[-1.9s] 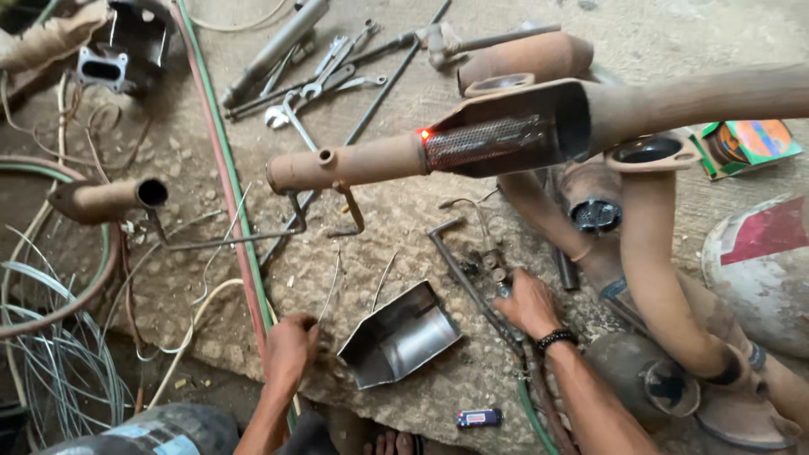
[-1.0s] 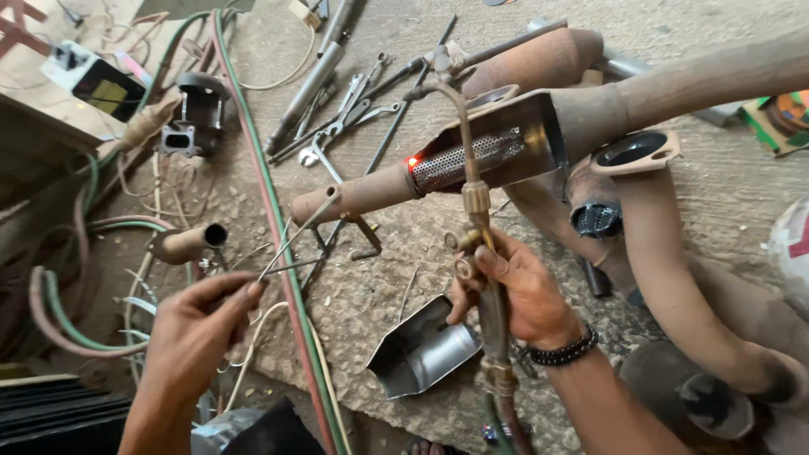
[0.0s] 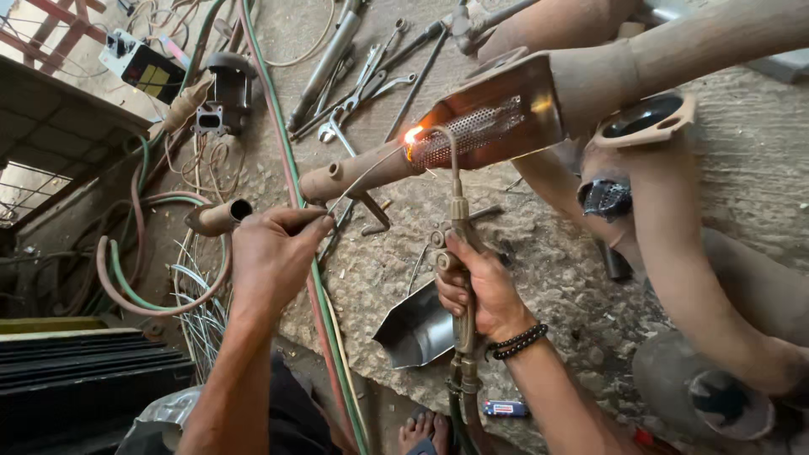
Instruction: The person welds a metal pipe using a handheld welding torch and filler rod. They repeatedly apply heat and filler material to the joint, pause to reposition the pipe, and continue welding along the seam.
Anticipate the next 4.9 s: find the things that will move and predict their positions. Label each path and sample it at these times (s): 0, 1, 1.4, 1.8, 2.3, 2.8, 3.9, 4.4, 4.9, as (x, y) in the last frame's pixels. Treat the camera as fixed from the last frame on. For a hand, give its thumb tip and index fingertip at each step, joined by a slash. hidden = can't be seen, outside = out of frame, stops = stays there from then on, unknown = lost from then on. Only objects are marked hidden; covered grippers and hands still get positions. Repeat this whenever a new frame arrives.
left hand: (333, 224)/(332, 213) (330, 216)/(334, 202) (331, 216)/(335, 203) (328, 215)/(335, 203) (333, 216)/(334, 206) (333, 216)/(335, 208) (337, 213)/(341, 203) (333, 215)/(338, 205) (336, 209)/(341, 199)

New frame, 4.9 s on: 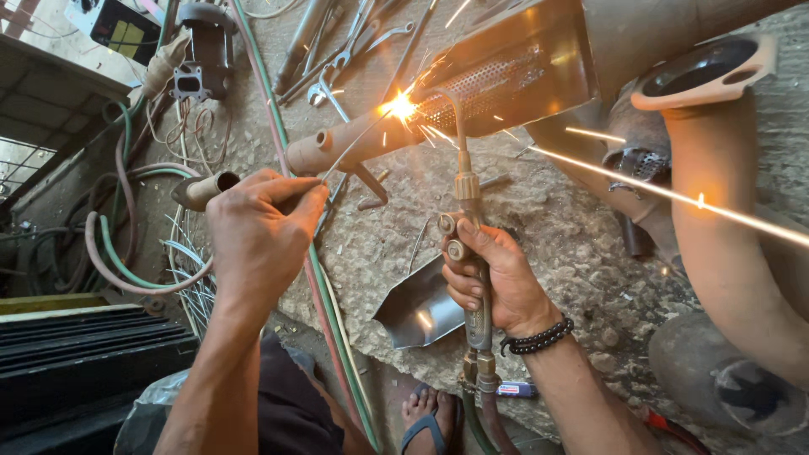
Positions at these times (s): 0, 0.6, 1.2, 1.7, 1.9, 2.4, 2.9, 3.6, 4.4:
thin metal filler rod: (340, 162) (340, 155) (330, 126) (332, 123) (333, 123) (335, 123) (336, 122) (338, 121) (342, 120)
left hand: (318, 190)/(323, 178) (319, 184)/(325, 174) (306, 138)/(314, 144) (308, 135)/(313, 147) (310, 132)/(318, 145) (309, 130)/(314, 143) (312, 128)/(314, 140) (312, 126)/(317, 140) (317, 126)/(323, 139)
right hand: (460, 218)/(453, 254) (462, 214)/(454, 249) (463, 211)/(457, 248) (465, 210)/(457, 248) (464, 211)/(452, 244) (464, 212)/(454, 247) (467, 208)/(457, 245) stops

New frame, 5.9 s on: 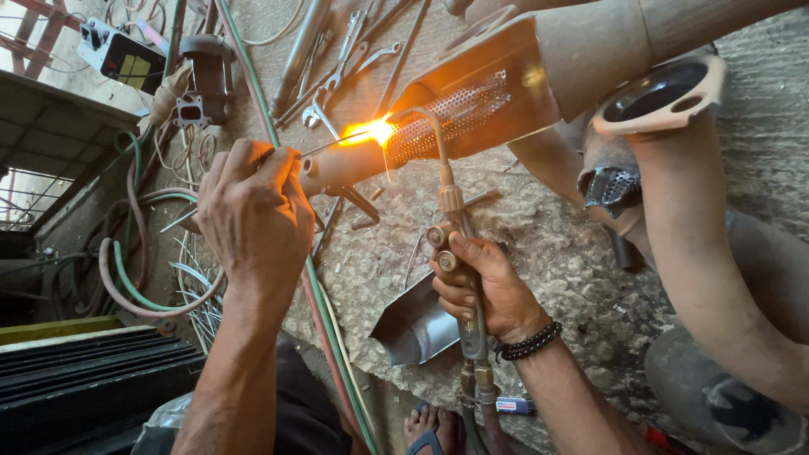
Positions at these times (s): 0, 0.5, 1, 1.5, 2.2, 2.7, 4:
brass gas welding torch: (455, 239) (457, 237) (457, 236) (457, 236) (455, 237) (453, 237) (428, 229)
thin metal filler rod: (313, 150) (314, 149) (318, 146) (331, 176) (326, 147) (324, 150) (229, 264)
left hand: (290, 157)/(296, 167) (289, 157)/(296, 166) (296, 156)/(301, 161) (294, 157)/(300, 162) (303, 159)/(308, 166) (302, 155)/(308, 164) (214, 272)/(228, 257)
right hand: (449, 227)/(438, 257) (451, 224)/(442, 256) (452, 223)/(436, 242) (450, 229)/(432, 233) (444, 232)/(439, 257) (443, 232)/(438, 257) (423, 234)/(426, 235)

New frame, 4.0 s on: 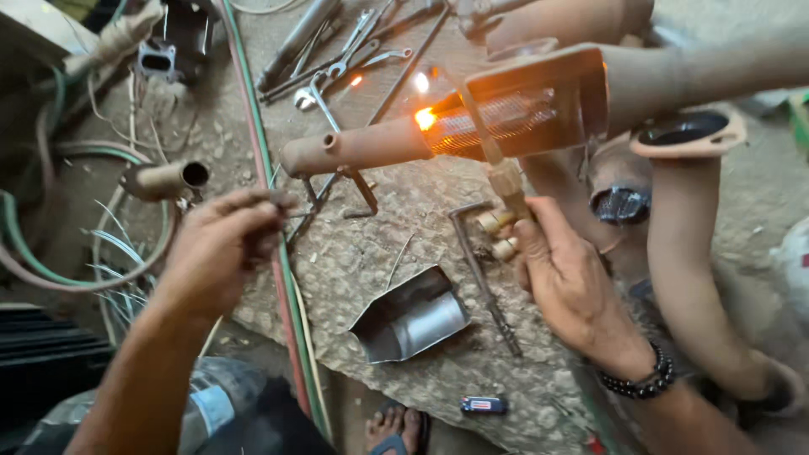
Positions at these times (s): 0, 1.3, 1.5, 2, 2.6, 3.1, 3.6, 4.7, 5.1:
brass gas welding torch: (518, 221) (558, 223) (558, 226) stops
thin metal filler rod: (293, 212) (467, 214) (466, 210) stops
left hand: (277, 216)/(294, 206) (461, 263)/(467, 255) (460, 262)/(465, 253) stops
right hand: (521, 223)/(507, 228) (551, 195)/(551, 249) (549, 199)/(550, 250) stops

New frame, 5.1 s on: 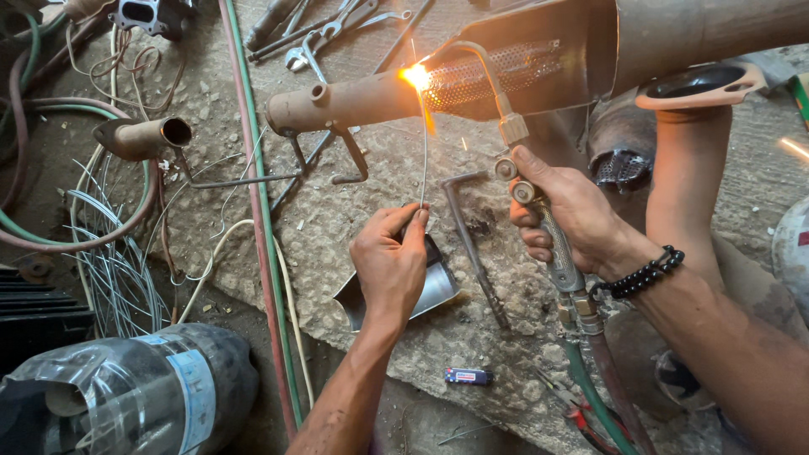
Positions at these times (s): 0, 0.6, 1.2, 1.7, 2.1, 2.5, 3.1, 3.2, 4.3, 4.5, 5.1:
thin metal filler rod: (425, 161) (427, 162) (428, 162) (428, 161) (428, 160) (427, 164) (430, 161) (428, 161) (431, 161) (432, 160) (439, 169)
left hand: (423, 214)/(428, 203) (425, 216)/(427, 203) (428, 217)/(431, 204) (428, 213)/(431, 201) (428, 210)/(431, 198) (428, 214)/(429, 202) (431, 210)/(432, 199) (430, 209)/(431, 198) (432, 208)/(433, 196) (434, 209)/(436, 196) (445, 224)/(442, 211)

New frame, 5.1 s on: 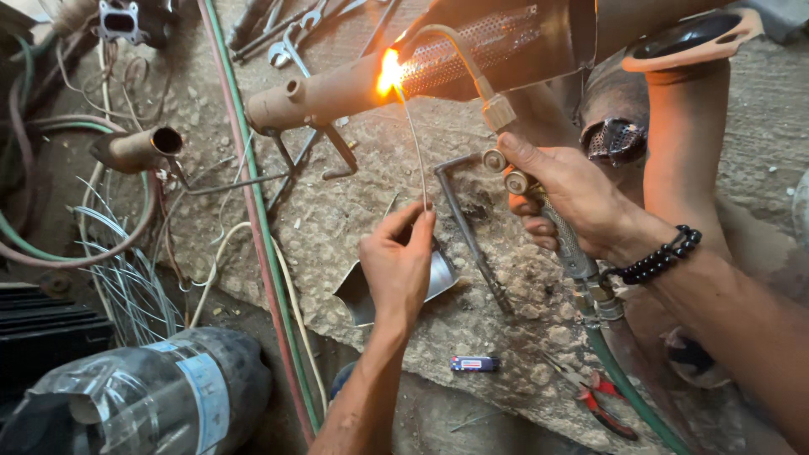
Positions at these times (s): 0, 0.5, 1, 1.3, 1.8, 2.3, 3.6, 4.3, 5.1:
thin metal filler rod: (418, 157) (427, 172) (422, 165) stops
left hand: (429, 214)/(426, 200) (435, 233)/(432, 223) (431, 229)/(428, 218) (428, 230)/(427, 218) (428, 226)/(426, 216) (427, 226)/(424, 216) (428, 225)/(423, 215) (430, 219)/(426, 209) (434, 219)/(427, 209)

